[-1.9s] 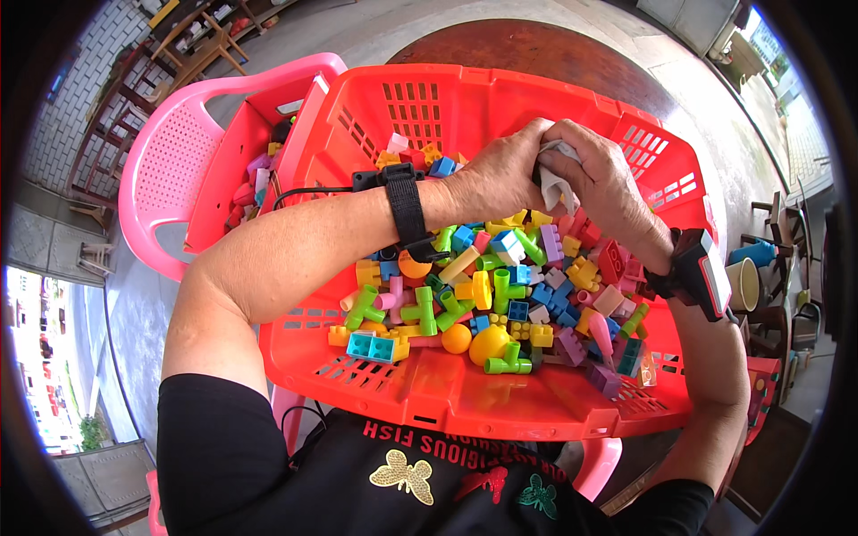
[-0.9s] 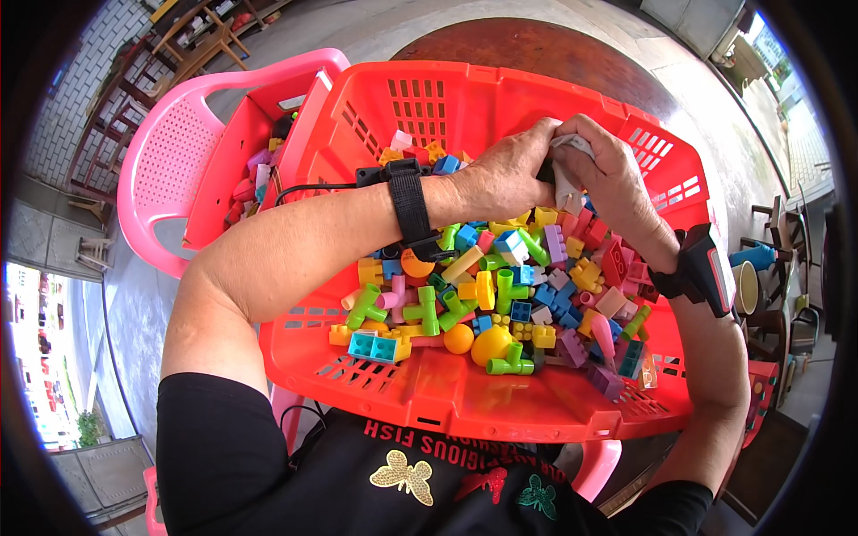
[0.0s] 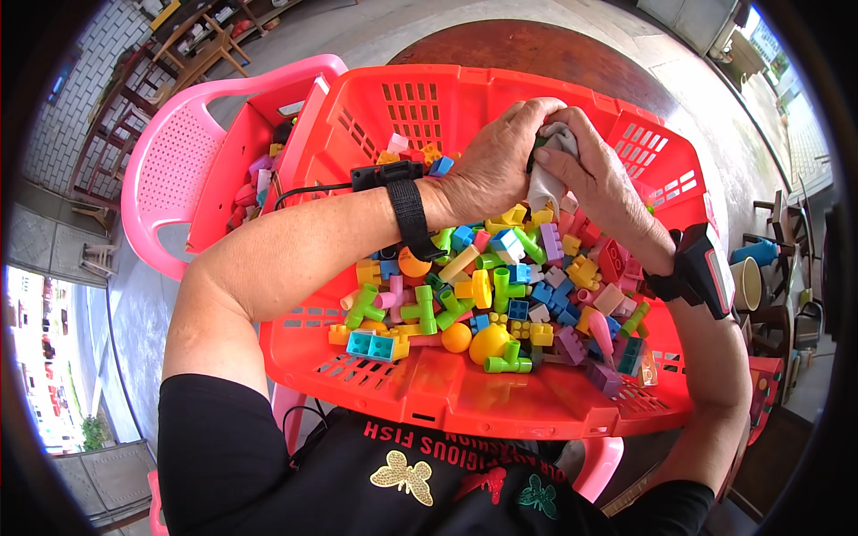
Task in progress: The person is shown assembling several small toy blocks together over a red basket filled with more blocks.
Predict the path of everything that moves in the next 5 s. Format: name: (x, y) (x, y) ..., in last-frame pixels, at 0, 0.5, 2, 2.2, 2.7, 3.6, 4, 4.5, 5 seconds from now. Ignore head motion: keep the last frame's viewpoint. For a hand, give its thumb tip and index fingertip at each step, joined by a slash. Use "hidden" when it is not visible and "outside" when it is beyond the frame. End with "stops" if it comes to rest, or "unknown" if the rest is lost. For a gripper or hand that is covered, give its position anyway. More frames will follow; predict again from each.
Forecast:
grey-white wiping cloth: (550, 169) (550, 174) (546, 184) (552, 178) (545, 187) (559, 179) (549, 153) (563, 155) (555, 166)
dark green toy block: (538, 147) hidden hidden hidden hidden hidden hidden (536, 157) (532, 170)
left hand: (565, 189)/(569, 109) (558, 202)/(559, 149) (549, 223)/(550, 163) (559, 214)/(563, 170) (555, 205)/(556, 143) (553, 210)/(555, 148) (573, 180)/(572, 143) (570, 185)/(577, 163) (572, 213)/(580, 184)
right hand: (543, 149)/(545, 132) (546, 148)/(552, 145) (540, 162)/(547, 150) (541, 160)/(547, 145) (538, 169)/(544, 148) (541, 163)/(545, 150) (555, 138)/(552, 128) (553, 153)/(545, 138) (545, 165)/(541, 147)

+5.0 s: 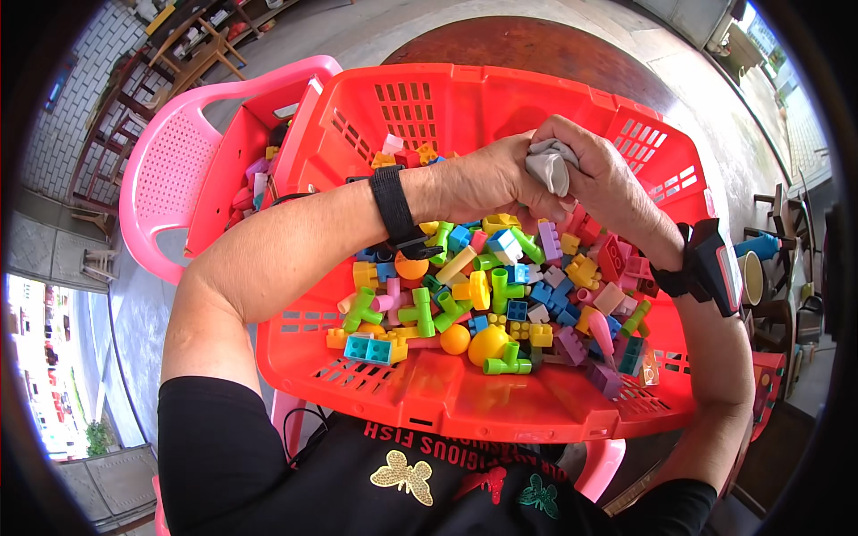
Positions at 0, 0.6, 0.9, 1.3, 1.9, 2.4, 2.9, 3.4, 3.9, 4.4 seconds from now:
grey-white wiping cloth: (551, 165) (542, 160) (532, 153) (533, 163) (551, 139) (562, 139) (540, 157) (567, 132) (575, 135) (553, 130)
dark green toy block: (527, 169) (522, 185) (513, 175) (513, 174) (531, 161) (525, 160) (524, 175) (536, 156) (533, 160) (526, 148)
left hand: (569, 213)/(577, 183) (538, 103)/(564, 179) (522, 90)/(559, 166) (519, 92)/(562, 163) (536, 91)/(555, 151) (526, 87)/(561, 155) (535, 104)/(558, 159) (552, 119)/(566, 126) (550, 116)/(566, 139) (518, 84)/(557, 125)
right hand: (541, 163)/(537, 145) (544, 173)/(533, 149) (535, 171)/(527, 155) (530, 170)/(527, 152) (545, 151)/(539, 138) (554, 145)/(543, 142) (536, 158)/(539, 149) (563, 137)/(556, 133) (551, 141)/(549, 133) (555, 137)/(555, 127)

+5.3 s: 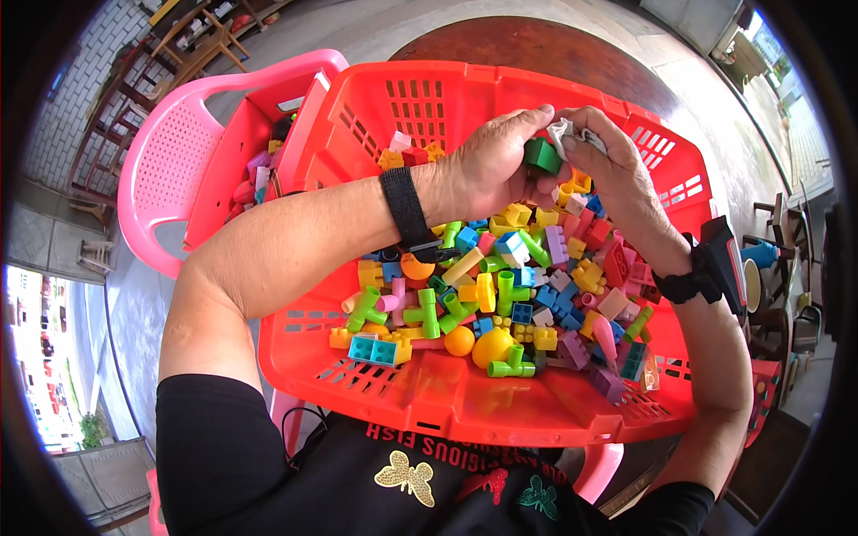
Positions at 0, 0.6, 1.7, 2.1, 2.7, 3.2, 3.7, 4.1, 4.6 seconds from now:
grey-white wiping cloth: (571, 135) (558, 152) (555, 170) (552, 162) (552, 162) (579, 143) (561, 149) (580, 134) (563, 149)
dark green toy block: (542, 155) (534, 172) (530, 175) (538, 193) (536, 193) (549, 164) (540, 175) (540, 162) (536, 180)
left hand: (543, 105)/(570, 143) (541, 115)/(561, 154) (548, 123)/(560, 168) (556, 142)/(564, 176) (554, 139)/(562, 184) (556, 113)/(578, 151) (549, 113)/(574, 162) (547, 114)/(571, 154) (549, 126)/(565, 170)
right hand: (564, 142)/(561, 135) (549, 164)/(553, 152) (547, 178)/(549, 168) (541, 174)/(546, 161) (545, 175)/(544, 162) (563, 155)/(566, 143) (556, 159)/(556, 148) (569, 145)/(564, 138) (553, 162)/(554, 152)

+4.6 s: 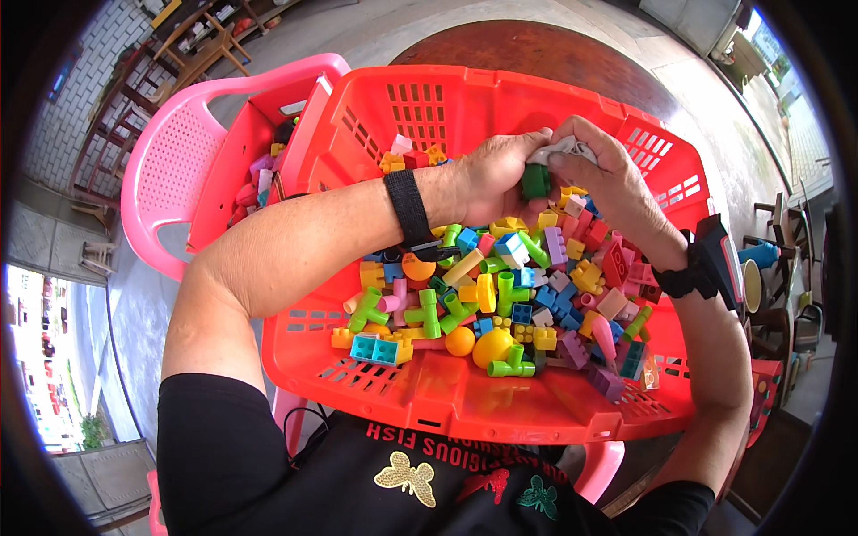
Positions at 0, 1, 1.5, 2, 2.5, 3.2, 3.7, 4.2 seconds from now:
grey-white wiping cloth: (562, 150) (553, 159) (569, 159) (558, 167) (564, 160) (569, 135) (573, 138) (575, 153)
dark green toy block: (535, 181) (519, 102) (485, 61) (255, 110) hidden hidden hidden hidden
left hand: (548, 127)/(564, 171) (530, 57)/(543, 74) (478, 22)/(501, 35) (264, 100)/(253, 90) (466, 162)/(478, 133) (565, 154)/(563, 158) (564, 154)/(556, 145) (556, 167)/(547, 144)
right hand: (552, 163)/(553, 153) (554, 166)/(553, 159) (560, 163)/(558, 145) (560, 172)/(555, 165) (562, 166)/(562, 156) (567, 145)/(565, 117) (575, 147)/(568, 134) (587, 164)/(576, 141)

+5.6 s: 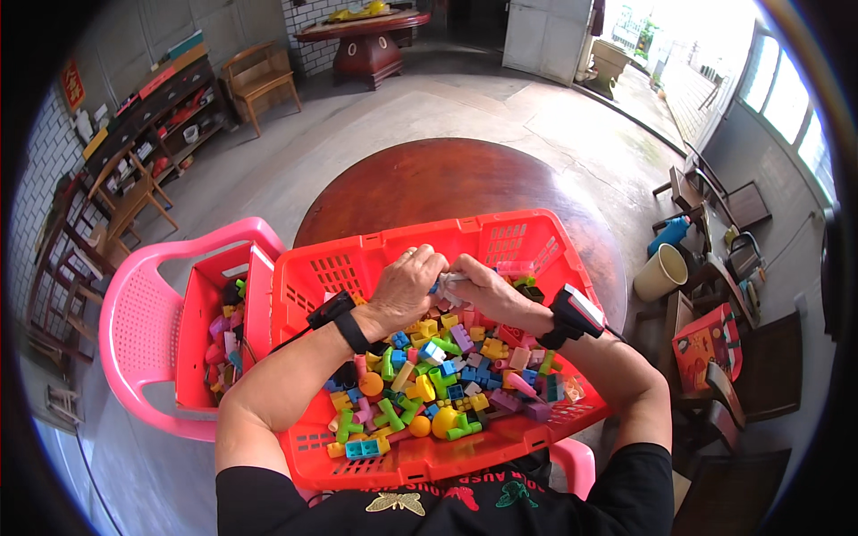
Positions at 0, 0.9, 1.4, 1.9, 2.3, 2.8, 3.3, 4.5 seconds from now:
grey-white wiping cloth: (454, 285) (457, 271) (455, 278) (464, 278) (474, 262) (459, 278) (460, 281) (468, 270)
small bluish-white toy block: (436, 285) (445, 270) (448, 272) (451, 274) (454, 276) (450, 280) (447, 285) hidden
left hand: (446, 298)/(440, 270) (450, 290)/(437, 263) (458, 294)/(442, 265) (459, 292)/(445, 277) (459, 286)/(442, 269) (449, 293)/(444, 266) (448, 293)/(454, 268) (457, 287)/(457, 270)
right hand: (450, 283)/(448, 278) (455, 273)/(455, 265) (456, 278)/(457, 268) (461, 269)/(460, 272) (475, 248)/(470, 258) (455, 274)/(453, 277) (459, 269)/(452, 271) (464, 260)/(452, 265)

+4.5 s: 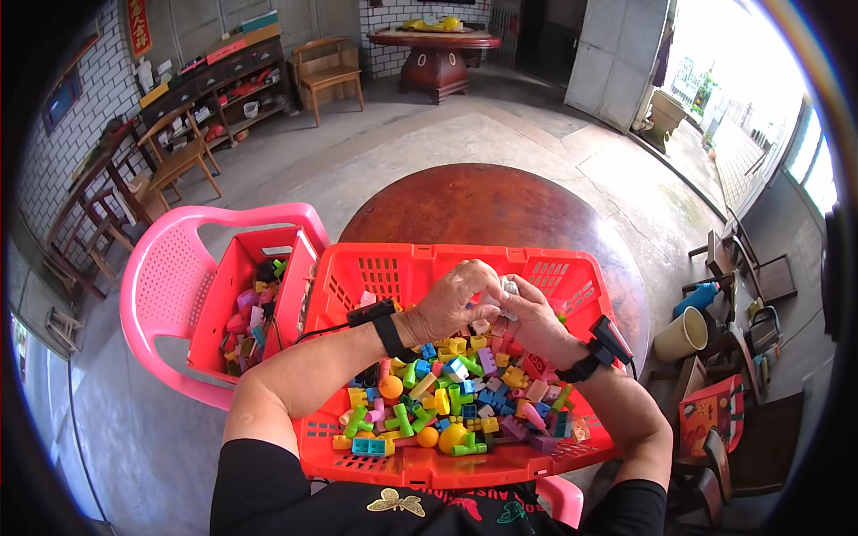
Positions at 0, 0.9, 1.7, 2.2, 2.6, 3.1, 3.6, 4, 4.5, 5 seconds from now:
grey-white wiping cloth: (508, 295) (506, 297) (489, 299) (490, 289) (500, 279) (496, 294) hidden hidden hidden hidden
small bluish-white toy block: hidden (498, 315) (293, 213) hidden hidden hidden hidden hidden hidden hidden
light purple toy block: hidden hidden hidden hidden hidden hidden (497, 299) (271, 226) (256, 293) (253, 319)
left hand: (496, 309)/(499, 293) (491, 324)/(498, 302) (298, 220)/(292, 207) (285, 258)/(288, 242) (470, 353)/(489, 344) (471, 365)/(486, 353) (478, 312)/(476, 295) (274, 247)/(264, 233) (253, 310)/(245, 297) (336, 353)/(331, 349)
right hand: (506, 284)/(494, 287) (500, 290)/(491, 291) (486, 300)/(488, 298) (489, 291)/(493, 289) (495, 285)/(498, 281) (493, 304)/(491, 285) (504, 296)/(496, 287) (513, 295)/(506, 288) (536, 296)/(527, 290) (527, 304)/(521, 299)

